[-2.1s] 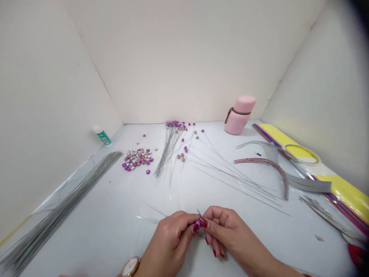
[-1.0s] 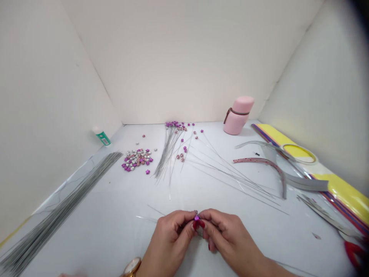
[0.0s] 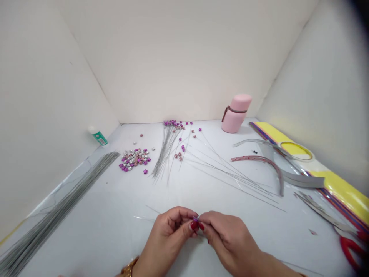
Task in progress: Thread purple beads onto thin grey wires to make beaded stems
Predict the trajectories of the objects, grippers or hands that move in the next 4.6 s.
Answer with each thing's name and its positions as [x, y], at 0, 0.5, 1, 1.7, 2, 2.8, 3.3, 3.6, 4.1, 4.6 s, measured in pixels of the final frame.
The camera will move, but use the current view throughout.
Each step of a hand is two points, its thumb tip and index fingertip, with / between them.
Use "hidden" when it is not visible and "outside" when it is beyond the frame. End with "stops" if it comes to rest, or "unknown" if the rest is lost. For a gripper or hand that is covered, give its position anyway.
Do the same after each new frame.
purple star bead: [195, 220] [196, 222] [194, 215] [196, 219] [195, 221] [190, 214] [193, 217] [193, 218] [194, 222] [195, 225]
left hand: [198, 222]/[200, 221] [195, 226]/[197, 232] [193, 212]/[197, 213] [197, 220]/[200, 223] [196, 224]/[203, 229] [189, 211]/[190, 217] [191, 211]/[191, 220] [195, 215]/[192, 222] [197, 221]/[193, 229] [199, 223]/[194, 233]
right hand: [203, 227]/[198, 234] [205, 236]/[197, 240] [201, 221]/[200, 233] [200, 223]/[201, 235] [201, 223]/[201, 235] [203, 224]/[195, 235] [204, 226]/[195, 237] [204, 225]/[196, 240] [202, 222]/[198, 243] [201, 225]/[200, 243]

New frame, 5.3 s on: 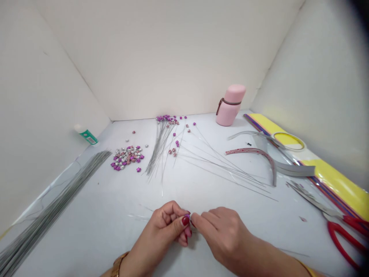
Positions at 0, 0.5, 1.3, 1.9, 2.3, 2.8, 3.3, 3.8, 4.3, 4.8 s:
purple star bead: [188, 216] [176, 200] [160, 187] [152, 181] [157, 183] [177, 201] [181, 211] [182, 212] [183, 219] [187, 219]
short metal needle: [191, 219] [198, 206] [199, 204] stops
thin grey wire: hidden hidden hidden hidden [231, 219] [237, 222] [248, 224] [249, 225] [251, 230] [249, 238]
left hand: [191, 214]/[188, 225] [176, 200]/[179, 204] [160, 190]/[160, 191] [152, 184]/[152, 183] [156, 185]/[158, 185] [177, 201]/[179, 204] [180, 209]/[184, 210] [180, 210]/[184, 215] [185, 222]/[184, 223] [185, 213]/[190, 221]
right hand: [202, 227]/[195, 231] [202, 207]/[198, 210] [203, 214]/[205, 222] [202, 218]/[203, 230] [205, 213]/[200, 219] [197, 226]/[192, 236] [209, 221]/[193, 212] [210, 221]/[191, 214] [210, 227]/[196, 219] [211, 230]/[194, 218]

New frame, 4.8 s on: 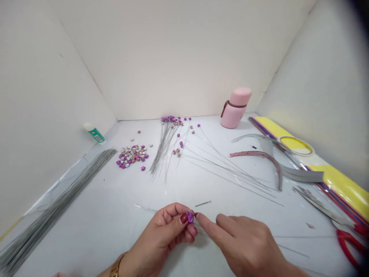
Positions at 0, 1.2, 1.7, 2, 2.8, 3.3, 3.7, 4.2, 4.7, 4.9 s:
purple star bead: [190, 218] [167, 180] [173, 188] stops
short metal needle: [203, 204] [203, 204] [203, 204] [203, 208] [203, 224] [200, 223] [199, 223] [197, 219] [196, 223] [196, 223]
thin grey wire: [254, 239] [225, 191] [230, 193] stops
purple star bead: [143, 168] [143, 168] [143, 168] [143, 171] [177, 199] [182, 205] [185, 219] [188, 216] [190, 218] [191, 219]
left hand: [188, 212]/[194, 220] [162, 184]/[161, 176] [136, 170]/[140, 164] [144, 171]/[147, 169] [176, 196]/[180, 196] [182, 202]/[186, 201] [185, 221]/[192, 224] [188, 212]/[192, 212] [190, 215]/[194, 217] [191, 215]/[195, 220]
right hand: [215, 229]/[198, 217] [219, 188]/[213, 190] [208, 207]/[203, 207] [203, 205]/[205, 212] [207, 224]/[206, 226] [206, 222]/[204, 228] [205, 220]/[203, 227] [204, 222]/[202, 228] [203, 226]/[193, 232] [204, 228]/[199, 240]

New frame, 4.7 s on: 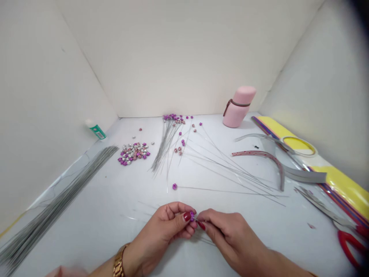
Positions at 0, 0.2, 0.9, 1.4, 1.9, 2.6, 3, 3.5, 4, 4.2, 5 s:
short metal needle: [198, 221] [198, 221] [198, 223] [196, 223] [196, 222] [197, 218] [202, 202] stops
purple star bead: [192, 216] [193, 217] [191, 217] [193, 220] [193, 221] [191, 215] [177, 197] [175, 195] [176, 195] [176, 195] [178, 197]
thin grey wire: hidden hidden hidden hidden hidden hidden hidden hidden [239, 231] [240, 228] [247, 225]
left hand: [192, 213]/[196, 215] [193, 213]/[197, 218] [196, 217]/[197, 222] [195, 219]/[196, 226] [196, 220]/[197, 229] [192, 211]/[193, 220] [180, 197]/[181, 200] [176, 194]/[178, 195] [177, 194]/[180, 197] [174, 193]/[179, 194] [176, 196]/[183, 194]
right hand: [205, 225]/[195, 230] [206, 227]/[200, 238] [210, 229]/[206, 240] [206, 231]/[199, 239] [206, 233]/[199, 243] [207, 222]/[202, 227] [209, 207]/[206, 210] [203, 231]/[203, 241] [207, 221]/[205, 230] [208, 216]/[203, 224] [217, 216]/[198, 206]

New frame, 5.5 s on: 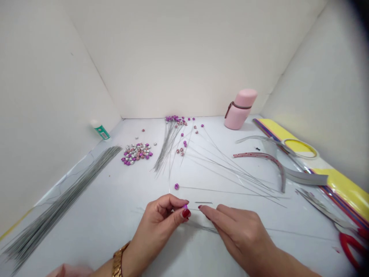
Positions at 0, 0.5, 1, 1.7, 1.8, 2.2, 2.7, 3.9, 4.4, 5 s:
short metal needle: [204, 202] [204, 202] [204, 202] [203, 201] [201, 203] [202, 201] [203, 205] [198, 217] stops
purple star bead: [185, 209] [176, 180] stops
thin grey wire: [257, 228] [232, 190] stops
purple star bead: hidden hidden hidden [160, 175] [166, 182] [177, 195] [184, 201] [193, 214] [195, 215] [195, 217]
left hand: [188, 210]/[188, 208] [168, 186]/[168, 175] [147, 172]/[153, 165] [156, 172]/[162, 169] [163, 180]/[169, 179] [175, 191]/[178, 192] [186, 203]/[187, 195] [196, 217]/[197, 212] [195, 217]/[200, 216] [196, 218]/[199, 216]
right hand: [216, 217]/[200, 212] [218, 186]/[212, 188] [207, 203]/[207, 207] [208, 202]/[204, 203] [205, 204]/[198, 198] [206, 204]/[202, 206] [207, 206]/[206, 211] [203, 216]/[200, 230] [203, 220]/[195, 229] [205, 222]/[200, 230]

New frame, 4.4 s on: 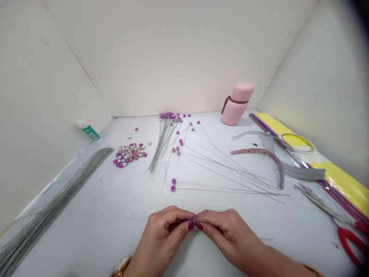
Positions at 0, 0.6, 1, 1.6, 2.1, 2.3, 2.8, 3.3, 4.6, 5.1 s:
short metal needle: [197, 221] [198, 223] [197, 223] [197, 223] [198, 223] [198, 223] [198, 227] [197, 230] [194, 229] [200, 210]
purple star bead: [193, 220] [193, 222] [193, 223] [187, 213] [191, 220] [192, 220] [192, 225] [193, 229] [190, 229] [183, 210]
left hand: [193, 222]/[199, 221] [194, 223]/[198, 220] [194, 224]/[197, 222] [185, 210]/[184, 213] [193, 217]/[192, 220] [193, 218]/[193, 221] [197, 225]/[191, 231] [198, 230]/[192, 237] [195, 229]/[193, 240] [184, 209]/[184, 211]
right hand: [202, 224]/[193, 235] [204, 227]/[198, 235] [205, 228]/[202, 239] [204, 224]/[199, 236] [207, 227]/[200, 239] [208, 229]/[201, 243] [215, 235]/[206, 243] [212, 239]/[200, 242] [206, 236]/[196, 244] [206, 208]/[199, 209]

